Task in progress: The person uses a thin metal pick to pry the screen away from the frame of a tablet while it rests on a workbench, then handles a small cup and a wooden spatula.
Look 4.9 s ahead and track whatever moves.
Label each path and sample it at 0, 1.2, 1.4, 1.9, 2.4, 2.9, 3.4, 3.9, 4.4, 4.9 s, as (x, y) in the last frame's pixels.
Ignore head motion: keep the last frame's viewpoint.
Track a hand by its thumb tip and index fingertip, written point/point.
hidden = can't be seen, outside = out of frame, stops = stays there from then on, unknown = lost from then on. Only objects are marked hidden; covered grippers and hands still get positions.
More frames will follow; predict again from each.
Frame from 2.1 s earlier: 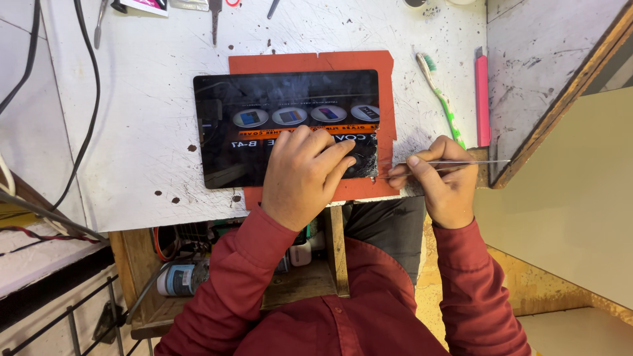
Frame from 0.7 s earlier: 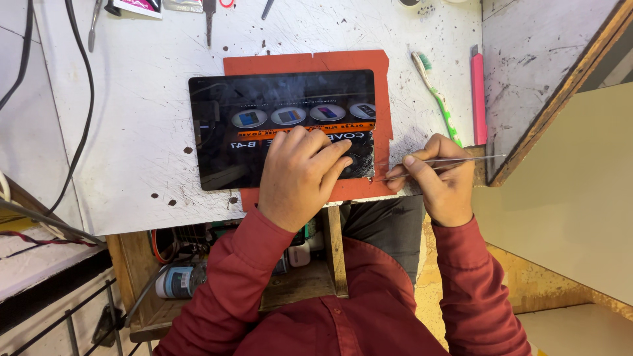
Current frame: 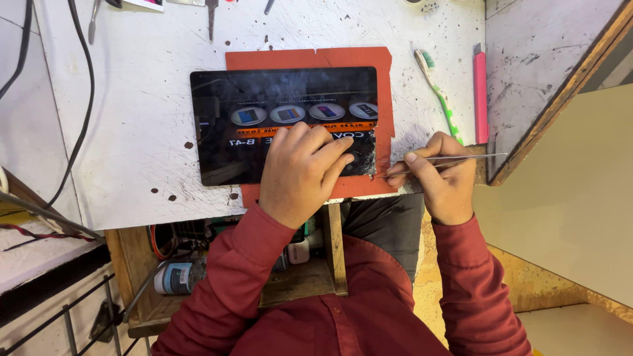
thin metal tweezers: (446, 158) (438, 161) (424, 164) (445, 158) stops
right hand: (412, 156)/(419, 166) (410, 158)/(415, 165) (395, 163)/(401, 169) (411, 155)/(418, 164) stops

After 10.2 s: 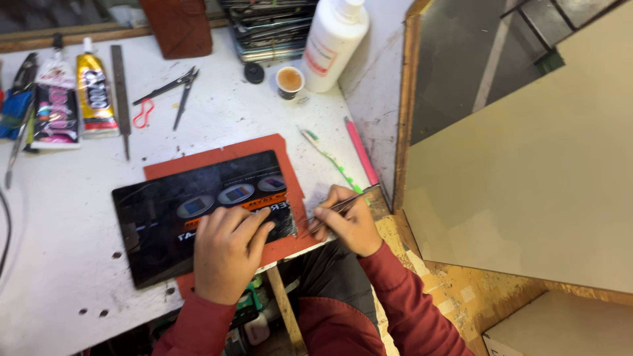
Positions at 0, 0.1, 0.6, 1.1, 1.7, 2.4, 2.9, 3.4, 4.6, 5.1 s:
thin metal tweezers: (342, 204) (343, 206) (353, 203) (360, 205) (325, 272) (349, 256) (363, 231) (353, 196) (349, 192) (349, 192)
right hand: (319, 210)/(325, 215) (323, 208)/(326, 213) (330, 208)/(336, 212) (335, 209)/(342, 210) (301, 263)/(312, 259) (326, 237)/(337, 237) (334, 219)/(343, 219) (329, 191)/(333, 191) (302, 122)/(326, 102) (281, 95)/(309, 78)

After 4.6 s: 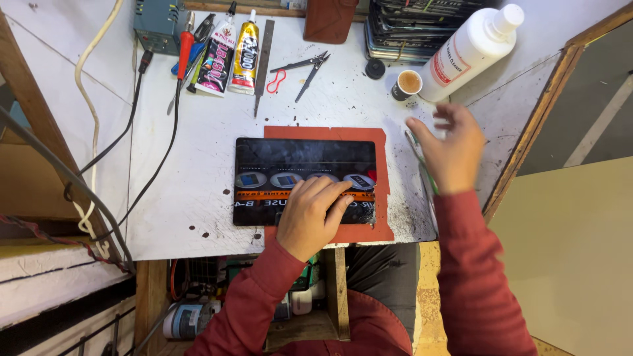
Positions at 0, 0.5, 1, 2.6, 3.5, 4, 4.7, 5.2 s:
small paper cup of tea: (407, 85) (413, 85) (409, 82) hidden hidden hidden hidden (421, 229)
left hand: (349, 199)/(349, 185) (350, 199)/(350, 185) (348, 197)/(348, 185) (342, 185)/(340, 174) stops
right hand: (409, 120)/(438, 106) (392, 90)/(424, 80) (391, 85)/(416, 80) outside unknown

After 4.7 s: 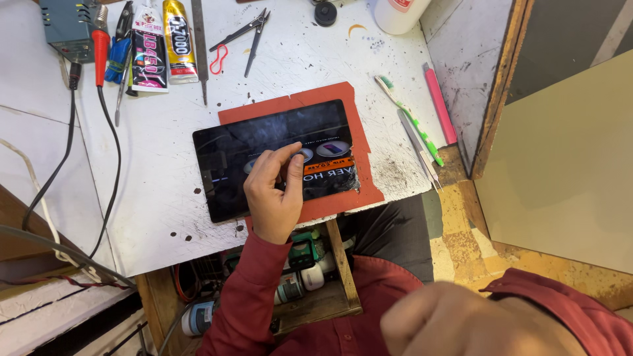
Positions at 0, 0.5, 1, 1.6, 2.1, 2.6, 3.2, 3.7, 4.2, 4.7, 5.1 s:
thin metal tweezers: (419, 150) (419, 150) (419, 150) (419, 150) (419, 150) (419, 150) (419, 150) (432, 171) (429, 174) (407, 162) (402, 162)
small paper cup of tea: hidden (377, 188) (370, 56) (355, 38) (351, 45) stops
left hand: (300, 156)/(298, 147) (301, 157)/(299, 148) (301, 157)/(299, 147) (302, 160)/(301, 151) (303, 161)/(302, 151) (305, 158)/(303, 150) (306, 160)/(303, 148) (303, 162)/(301, 151) (311, 164)/(309, 156) (319, 169)/(316, 164) (322, 171)/(319, 168)
right hand: outside (366, 233)/(364, 178) (358, 73)/(367, 40) (340, 54)/(353, 25) (350, 64)/(371, 19) (444, 263)/(441, 260) (451, 195)/(458, 197) (437, 186)/(446, 164) (409, 180)/(418, 174) (385, 170)/(396, 169) (383, 169)/(394, 168)

